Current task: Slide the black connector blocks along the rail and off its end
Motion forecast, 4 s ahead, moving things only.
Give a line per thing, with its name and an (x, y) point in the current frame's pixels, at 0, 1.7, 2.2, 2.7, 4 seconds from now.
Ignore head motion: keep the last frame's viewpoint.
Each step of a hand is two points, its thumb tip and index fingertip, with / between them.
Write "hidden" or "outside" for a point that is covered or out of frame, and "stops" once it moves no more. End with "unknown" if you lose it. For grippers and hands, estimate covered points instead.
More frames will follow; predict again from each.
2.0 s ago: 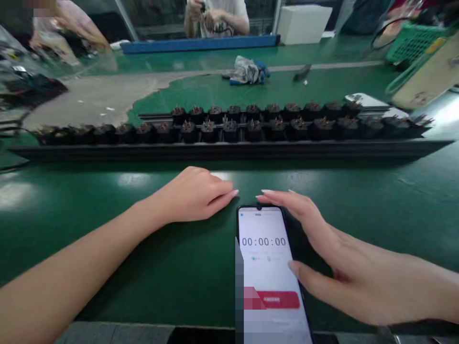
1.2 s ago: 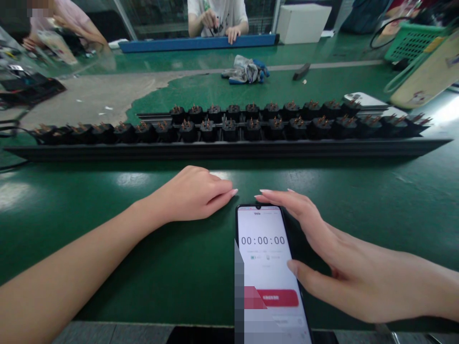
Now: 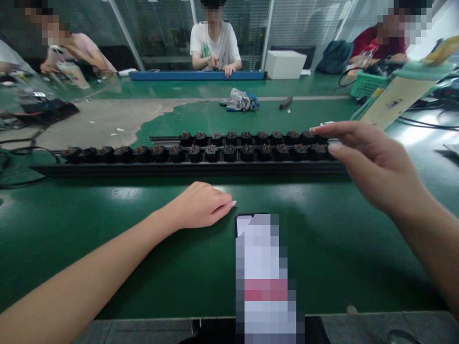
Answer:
black connector block: hidden hidden (374, 151) (378, 151) (392, 151)

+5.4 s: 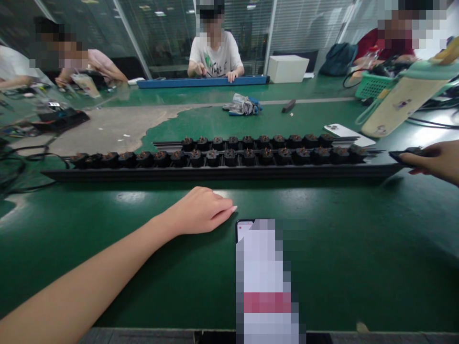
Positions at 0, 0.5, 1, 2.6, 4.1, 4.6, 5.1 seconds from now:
black connector block: (409, 155) (412, 163) (410, 168) hidden hidden hidden hidden
black connector block: (358, 154) (358, 154) (358, 154) (364, 153) (385, 152) (393, 153) (401, 154)
right hand: (397, 158)/(418, 168) (400, 163)/(425, 173) (406, 156)/(420, 164) (347, 157)/(353, 152) (363, 157)/(384, 158) (374, 156)/(394, 158) (383, 157)/(400, 160)

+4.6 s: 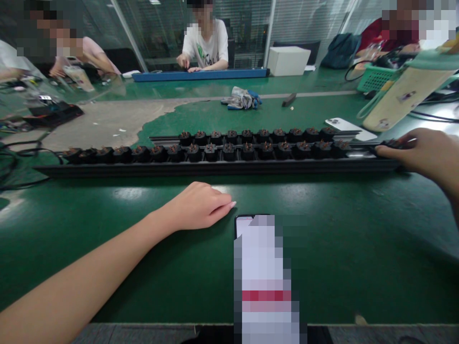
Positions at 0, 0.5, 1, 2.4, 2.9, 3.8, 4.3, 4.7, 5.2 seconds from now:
black connector block: (394, 147) (402, 148) (410, 148) hidden hidden hidden hidden hidden hidden
black connector block: (341, 149) (341, 149) (341, 149) (341, 149) (341, 149) (344, 149) (357, 149) (362, 147) (375, 147)
right hand: (375, 151)/(395, 152) (384, 151)/(401, 155) (390, 151)/(410, 157) unknown

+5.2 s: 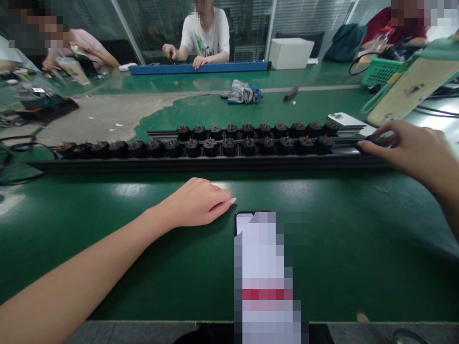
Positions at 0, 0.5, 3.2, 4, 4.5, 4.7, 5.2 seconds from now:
black connector block: (380, 142) (395, 142) hidden hidden hidden hidden hidden
black connector block: (323, 145) (323, 145) (323, 145) (325, 145) (332, 146) (338, 146) (342, 145)
right hand: (359, 146)/(374, 142) (371, 146)/(391, 146) unknown

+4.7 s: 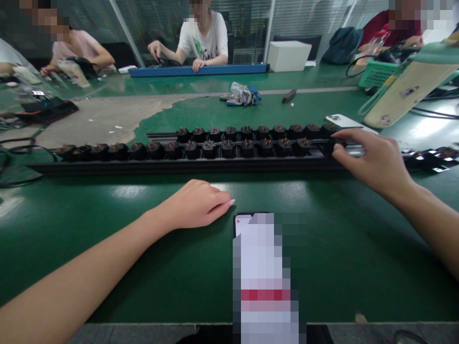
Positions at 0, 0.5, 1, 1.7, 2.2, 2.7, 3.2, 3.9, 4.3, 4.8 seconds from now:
black connector block: (335, 147) (339, 146) (348, 146) (355, 146) (360, 146) (371, 145) (381, 144) (391, 143) (395, 143) (402, 144)
right hand: (335, 148)/(330, 139) (340, 147)/(338, 137) (348, 146)/(348, 140) unknown

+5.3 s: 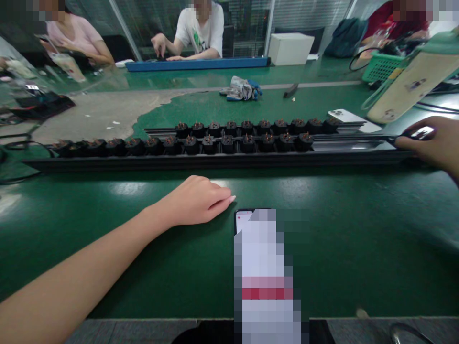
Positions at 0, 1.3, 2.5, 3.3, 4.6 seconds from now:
black connector block: (415, 139) hidden (401, 145) stops
black connector block: (304, 142) (304, 142) (303, 144) (319, 144) (337, 144)
right hand: (394, 142)/(407, 139) (396, 124)/(391, 121) (312, 159)/(294, 138) (329, 151)/(316, 141) (336, 143)/(330, 135)

